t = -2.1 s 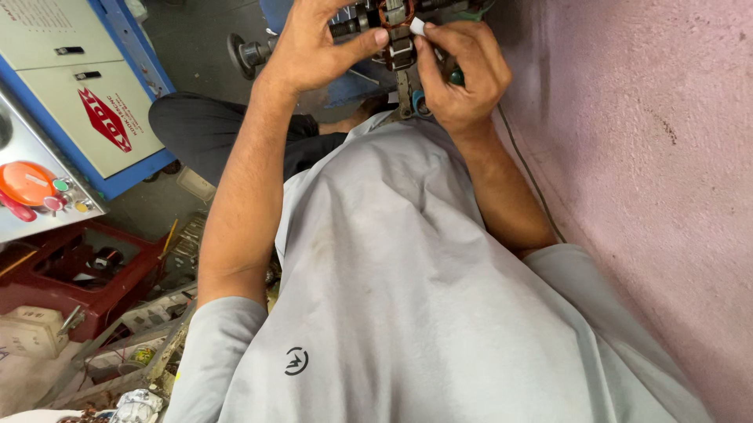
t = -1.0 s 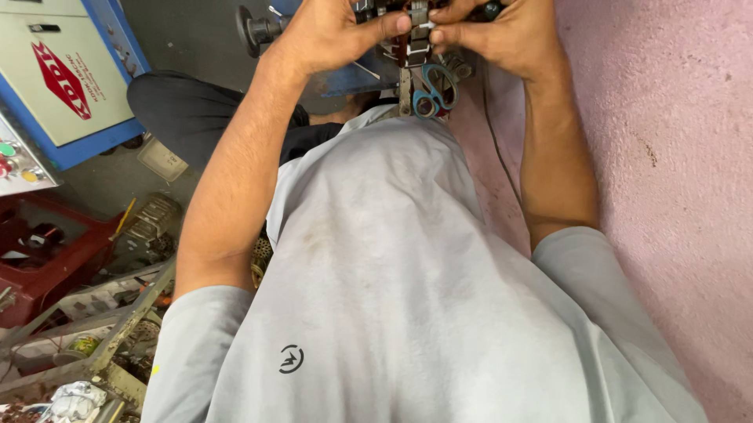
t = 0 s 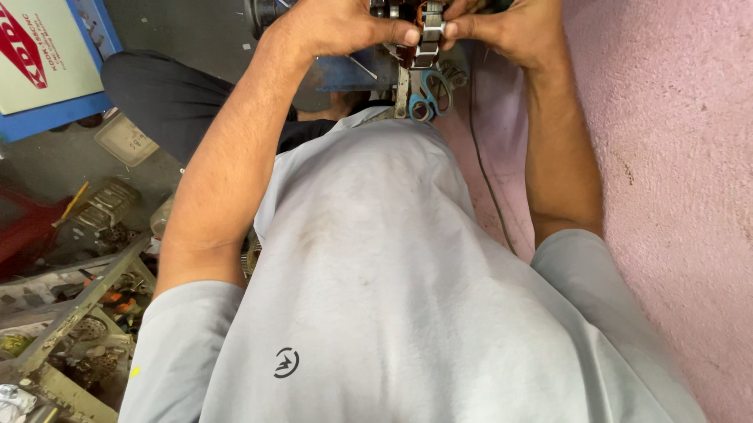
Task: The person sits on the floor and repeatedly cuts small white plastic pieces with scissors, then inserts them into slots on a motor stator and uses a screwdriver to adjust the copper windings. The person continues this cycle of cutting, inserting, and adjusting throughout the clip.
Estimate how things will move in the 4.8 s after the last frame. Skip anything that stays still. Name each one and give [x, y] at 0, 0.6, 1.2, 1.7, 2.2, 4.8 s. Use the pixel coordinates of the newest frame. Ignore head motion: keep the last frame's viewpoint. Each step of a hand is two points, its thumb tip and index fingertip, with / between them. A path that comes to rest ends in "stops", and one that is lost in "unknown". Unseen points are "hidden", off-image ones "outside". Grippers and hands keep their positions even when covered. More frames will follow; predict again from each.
green-handled screwdriver: hidden [500, 10] [499, 30] [498, 47] [529, 50] [581, 19]
copper-wound motor stator: [428, 33] [430, 30] [433, 29] [412, 24] [408, 24] [430, 22]
left hand: [417, 39]/[407, 11] [418, 40]/[411, 6] [422, 37]/[413, 13] [405, 25]/outside [412, 15]/outside [438, 27]/outside
right hand: [449, 26]/[455, 17] [446, 23]/[455, 10] [451, 30]/[458, 21] [485, 35]/outside [496, 38]/[565, 30] [537, 2]/outside

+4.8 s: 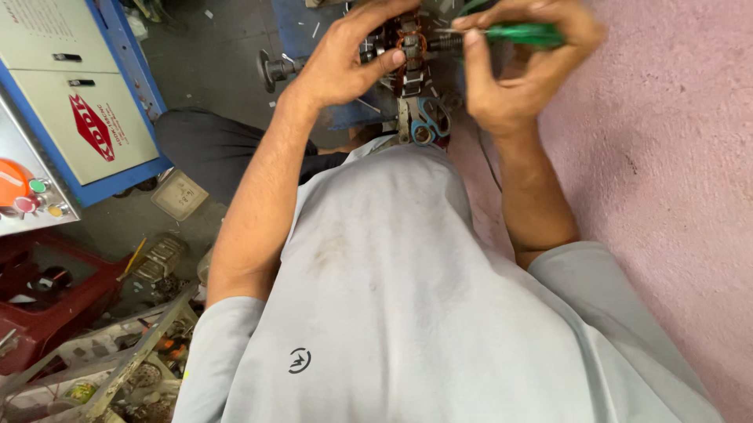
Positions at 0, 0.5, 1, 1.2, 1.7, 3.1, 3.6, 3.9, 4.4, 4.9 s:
blue-handled scissors: [424, 116] [424, 116] [424, 116] [424, 116] [393, 113] [356, 150] [350, 149] [361, 132] [356, 142] [346, 147]
green-handled screwdriver: [508, 34] outside outside outside [427, 162] [382, 189] [380, 190] [390, 182] [386, 186] [383, 184]
small white plastic piece: hidden hidden hidden outside [345, 150] [209, 131] [203, 133] [198, 143] [199, 132] [211, 125]
left hand: [405, 57]/outside [443, 254]/[441, 245] [376, 180]/[391, 182] [361, 139]/[372, 118] [346, 153]/[345, 148] [212, 133]/[198, 122] [207, 135]/[191, 124] [208, 140]/[184, 120] [205, 135]/[187, 120] [217, 128]/[202, 115]

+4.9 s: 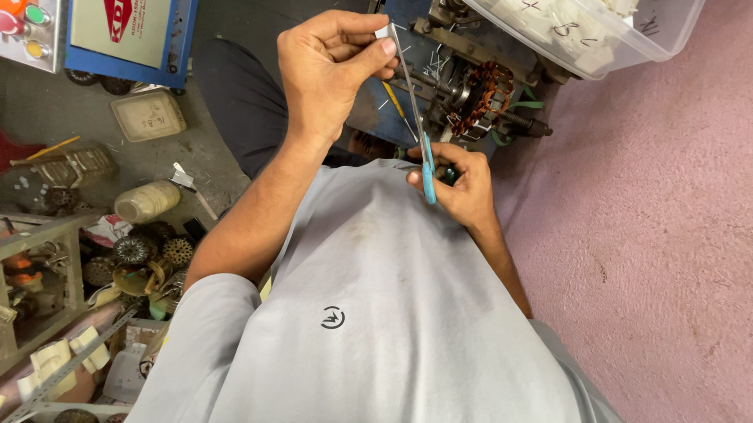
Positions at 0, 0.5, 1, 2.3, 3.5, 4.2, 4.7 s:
blue-handled scissors: [421, 132] [430, 129] [422, 135] [449, 148] [480, 129] stops
green-handled screwdriver: [448, 173] [454, 173] [451, 178] hidden [501, 187] [506, 181] [502, 191]
small white plastic piece: [386, 34] [383, 36] [387, 35] [445, 101] [476, 152] stops
left hand: [389, 39]/[385, 22] [385, 37]/[389, 17] [388, 36]/[387, 8] [439, 95]/[443, 83] [474, 147]/[479, 144] [475, 160]/[476, 152] [478, 153]/[480, 146]
right hand: [408, 176]/[414, 153] [414, 175]/[417, 153] [409, 179]/[411, 160] [448, 169]/[460, 152] [480, 155]/[487, 148] [487, 152]/[491, 148] [478, 159]/[488, 154]

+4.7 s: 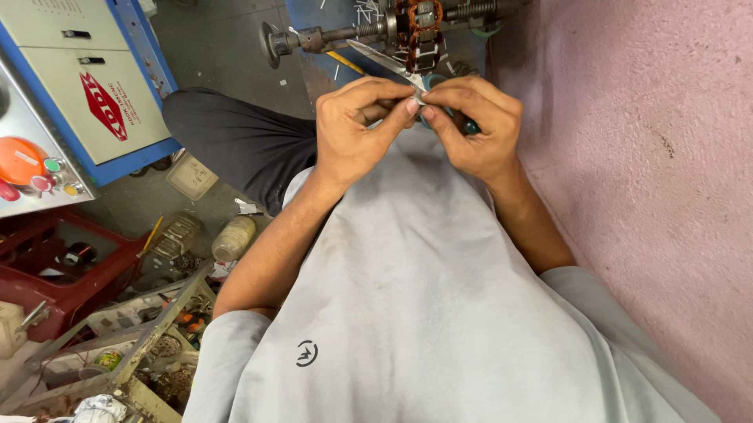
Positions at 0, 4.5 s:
copper-wound motor stator: [419, 31] [423, 48]
small white plastic piece: [418, 100] [428, 39]
left hand: [414, 103]/[414, 92] [410, 47]/[409, 41]

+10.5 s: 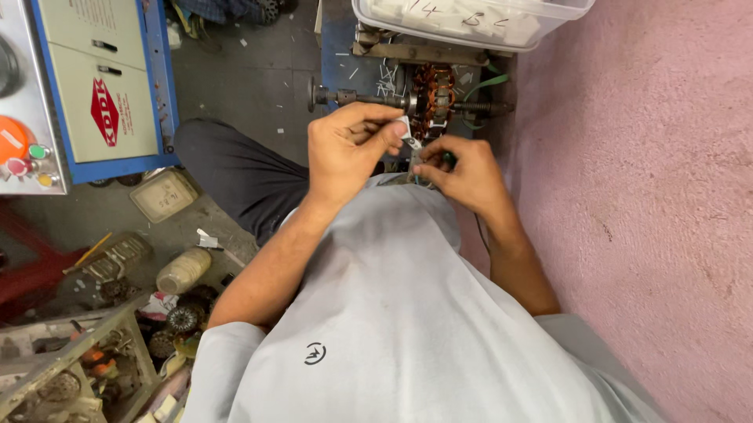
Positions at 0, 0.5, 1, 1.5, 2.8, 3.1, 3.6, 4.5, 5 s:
blue-handled scissors: [419, 150] [405, 167] [363, 171] [361, 173] [358, 166] [361, 166] [373, 169] [366, 168] [412, 149]
green-handled screwdriver: [448, 160] [445, 183] [418, 189] [418, 189] [416, 183] [419, 184] [429, 184] [421, 185] hidden
small white plastic piece: [402, 126] [339, 98] [321, 86] [314, 90] [314, 86] [314, 88] [324, 89] [322, 86] [363, 106]
left hand: [403, 125]/[402, 108] [342, 102]/[335, 86] [324, 92]/[316, 75] [317, 95]/[309, 80] [318, 88]/[308, 77] [316, 89]/[306, 78] [320, 88]/[324, 71] [321, 85]/[296, 58] [357, 105]/[353, 99]
right hand: [421, 171]/[429, 154] [431, 193]/[429, 174] [382, 201]/[384, 182] [382, 202]/[384, 185] [379, 196]/[382, 176] [382, 198]/[384, 178] [393, 201]/[394, 181] [384, 198]/[387, 178] [422, 172]/[433, 157]

